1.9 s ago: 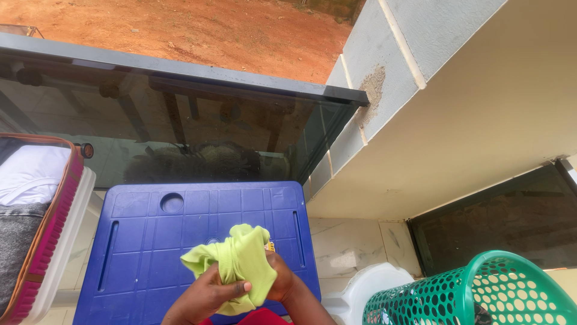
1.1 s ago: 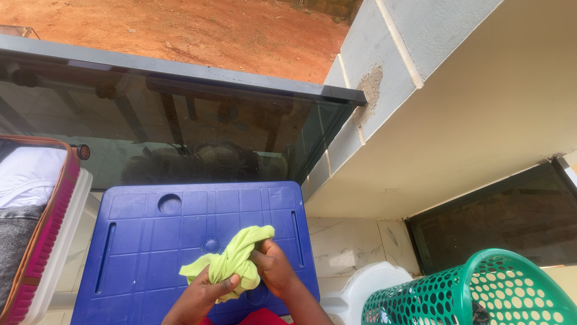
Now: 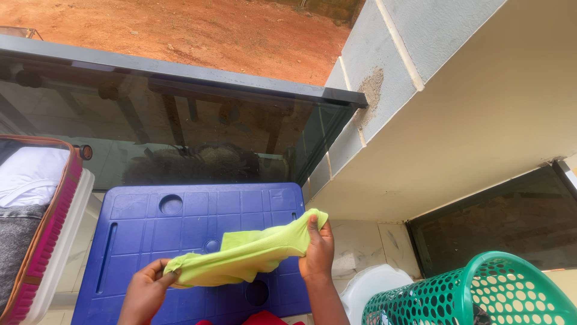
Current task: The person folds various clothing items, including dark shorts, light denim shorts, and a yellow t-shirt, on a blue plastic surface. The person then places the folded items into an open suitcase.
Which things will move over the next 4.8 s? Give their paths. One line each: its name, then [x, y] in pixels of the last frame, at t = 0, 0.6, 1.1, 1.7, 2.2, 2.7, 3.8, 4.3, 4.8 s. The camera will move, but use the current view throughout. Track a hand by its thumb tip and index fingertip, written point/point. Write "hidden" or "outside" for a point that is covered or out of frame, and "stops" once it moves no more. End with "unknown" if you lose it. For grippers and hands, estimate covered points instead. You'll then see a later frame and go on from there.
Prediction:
lime yellow t-shirt: [245, 255] [231, 274] [238, 268] [231, 275] [243, 291] [240, 305] [222, 261] [213, 269] [221, 267]
left hand: [178, 267]/[181, 263] [227, 269]/[229, 257] [178, 295]/[172, 294] [196, 271]/[202, 273] [210, 310]/[204, 306] [241, 302]/[235, 292] [152, 274]/[165, 275] [143, 284]/[126, 288] [147, 280]/[140, 273]
right hand: [315, 217]/[310, 212] [233, 280]/[233, 252] [306, 216]/[305, 217] [275, 242]/[275, 229] [279, 244]/[274, 243] [235, 307]/[232, 288] [298, 232]/[303, 233] [288, 249]/[298, 244] [288, 241]/[297, 236]

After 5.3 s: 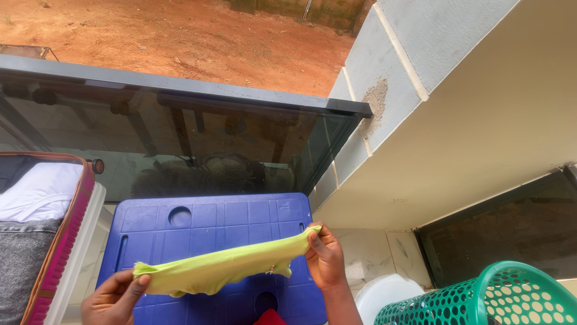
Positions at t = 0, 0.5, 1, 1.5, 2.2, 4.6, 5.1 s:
lime yellow t-shirt: [225, 267] [248, 292] [253, 281] [257, 282] [249, 261] hidden hidden
left hand: [144, 278]/[143, 270] [242, 287]/[229, 258] [250, 288]/[246, 266] [224, 301]/[225, 294] [168, 284]/[172, 277] unknown
right hand: [311, 234]/[310, 231] [238, 272]/[240, 264] [240, 272]/[240, 270] [274, 247]/[273, 245] [340, 219]/[338, 216] unknown

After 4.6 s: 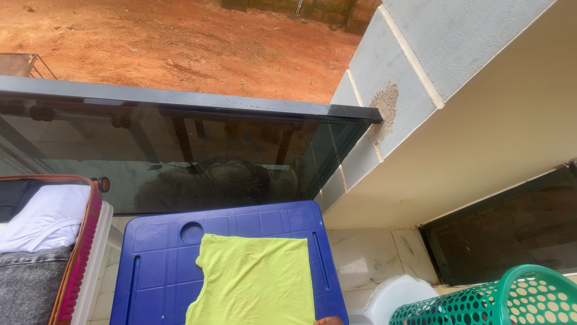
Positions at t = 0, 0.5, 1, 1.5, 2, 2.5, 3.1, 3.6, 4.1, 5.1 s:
lime yellow t-shirt: hidden hidden [258, 286] [254, 284] [227, 232] [247, 275] [249, 274] [253, 253] [248, 242] [247, 226]

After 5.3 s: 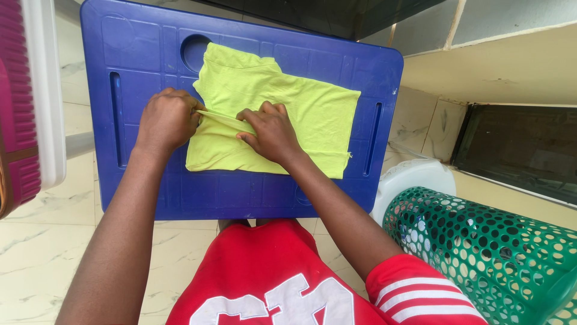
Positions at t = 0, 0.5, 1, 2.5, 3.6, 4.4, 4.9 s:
lime yellow t-shirt: [270, 113] [275, 116] [274, 115] [298, 121] [293, 123] [276, 126] [277, 129]
left hand: [197, 115]/[198, 110] [193, 129]/[201, 124] [218, 171]/[218, 144] [271, 93]/[274, 68] [244, 124]/[250, 105] [225, 140]/[218, 133] [235, 131]/[235, 120]
right hand: [236, 138]/[240, 119] [248, 143]/[251, 137] [253, 176]/[257, 149] [364, 103]/[364, 91] [258, 130]/[257, 117] [271, 144]/[272, 138] [262, 110]/[269, 108]

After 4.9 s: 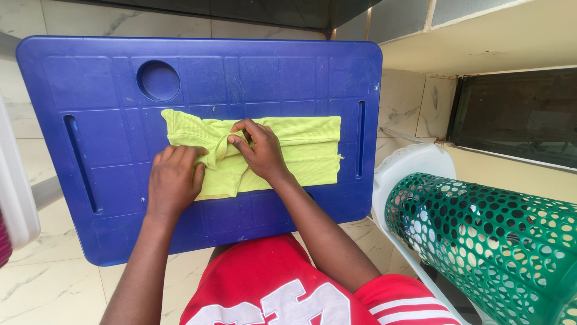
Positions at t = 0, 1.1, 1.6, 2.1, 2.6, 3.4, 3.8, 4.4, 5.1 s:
lime yellow t-shirt: [248, 155] [246, 156] [257, 155] [288, 163] [293, 174] [278, 165] [282, 168] [308, 167] [244, 150]
left hand: [202, 163]/[200, 151] [177, 116]/[156, 113] [172, 122]/[152, 116] [346, 135]/[351, 131] [331, 145]/[334, 145] [304, 133]/[301, 123] [322, 135]/[332, 126] [325, 126]/[335, 120] [211, 124]/[218, 110]
right hand: [228, 137]/[236, 133] [247, 125]/[256, 109] [323, 132]/[357, 115] [336, 181]/[349, 182] [326, 199]/[333, 185] [311, 186]/[313, 175] [312, 188]/[330, 176] [325, 195]/[336, 195] [217, 199]/[232, 173]

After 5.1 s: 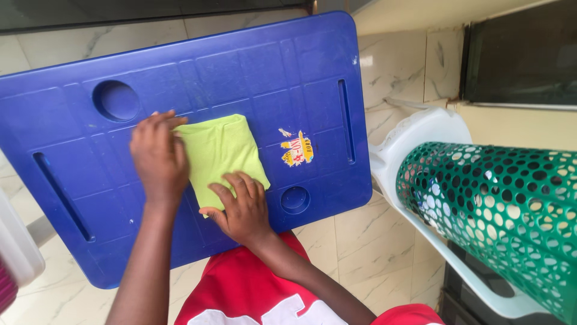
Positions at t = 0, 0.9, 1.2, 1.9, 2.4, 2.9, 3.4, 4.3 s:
lime yellow t-shirt: [221, 158] [214, 173] [211, 186] [202, 211] outside outside outside outside
left hand: [180, 137]/[185, 121] [198, 181]/[174, 176] [202, 215]/[160, 228] [185, 232]/[179, 219] outside outside outside outside
right hand: [201, 215]/[212, 184] [232, 168]/[246, 150] [233, 173]/[249, 142] [205, 200]/[206, 173] [129, 296]/[130, 263] outside outside outside

